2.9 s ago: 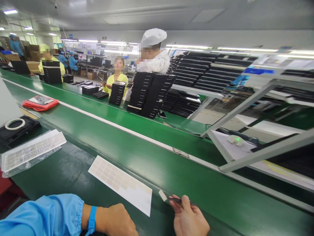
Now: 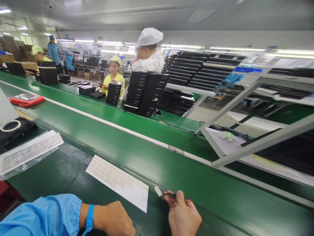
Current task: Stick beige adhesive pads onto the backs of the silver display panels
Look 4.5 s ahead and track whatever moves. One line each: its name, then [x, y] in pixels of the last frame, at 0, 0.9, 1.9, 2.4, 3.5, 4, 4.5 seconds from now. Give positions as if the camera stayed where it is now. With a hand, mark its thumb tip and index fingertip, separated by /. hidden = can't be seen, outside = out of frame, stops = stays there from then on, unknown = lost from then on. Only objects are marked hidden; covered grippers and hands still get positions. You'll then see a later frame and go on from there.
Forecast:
black tweezers: [172, 195] [171, 195] [172, 194] [172, 195] outside hidden hidden
beige adhesive pad: [158, 191] [158, 191] [158, 191] [158, 191] outside hidden hidden
left hand: outside/[122, 233] outside/[122, 232] outside/[121, 232] outside/[120, 232] [134, 219]/[123, 214] outside outside
right hand: [176, 190]/[179, 197] [175, 189]/[178, 196] [176, 190]/[178, 196] [176, 190]/[178, 196] outside unknown

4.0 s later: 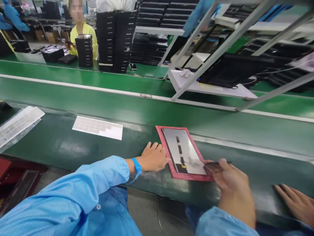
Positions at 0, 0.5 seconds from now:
silver display panel on pink bubble wrap: [183, 152] [159, 149]
left hand: [171, 160]/[162, 153] [145, 158]/[145, 149]

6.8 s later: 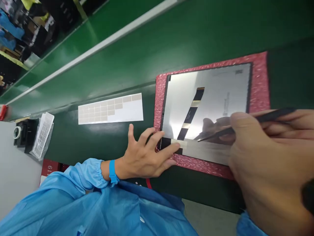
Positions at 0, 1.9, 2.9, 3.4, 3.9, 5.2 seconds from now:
black tweezers: [245, 123] [164, 111] [140, 91] [139, 92] [138, 93] [186, 80]
silver display panel on pink bubble wrap: [206, 115] [69, 145] [65, 141] stops
beige adhesive pad: hidden hidden [123, 109] [123, 109] [123, 109] [163, 96]
left hand: [174, 162]/[176, 145] [70, 141]/[70, 139] [128, 114]/[125, 105] [128, 114]/[125, 105] [127, 114]/[125, 106] [141, 126]/[140, 124]
right hand: [230, 116]/[246, 121] [154, 102]/[178, 105] [135, 93]/[145, 88] [135, 94]/[146, 88] [134, 95]/[143, 89] [185, 76]/[204, 72]

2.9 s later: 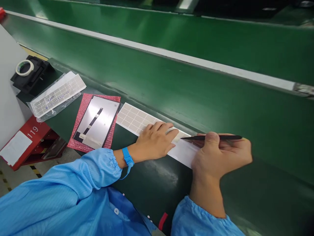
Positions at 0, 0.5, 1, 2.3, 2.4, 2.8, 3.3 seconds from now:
black tweezers: [212, 138] [210, 138] [209, 138] [259, 162] [252, 162] outside outside
beige adhesive pad: [178, 137] [178, 137] [178, 137] [223, 156] [220, 157] outside outside
left hand: [172, 144]/[175, 133] [173, 144]/[176, 133] [173, 144]/[176, 134] [178, 164]/[176, 161] [176, 162]/[174, 159] [171, 152]/[170, 152] outside/[284, 215]
right hand: [208, 136]/[219, 139] [207, 137]/[220, 139] [207, 138]/[218, 139] [270, 162]/[280, 168] [270, 159]/[278, 165] outside outside

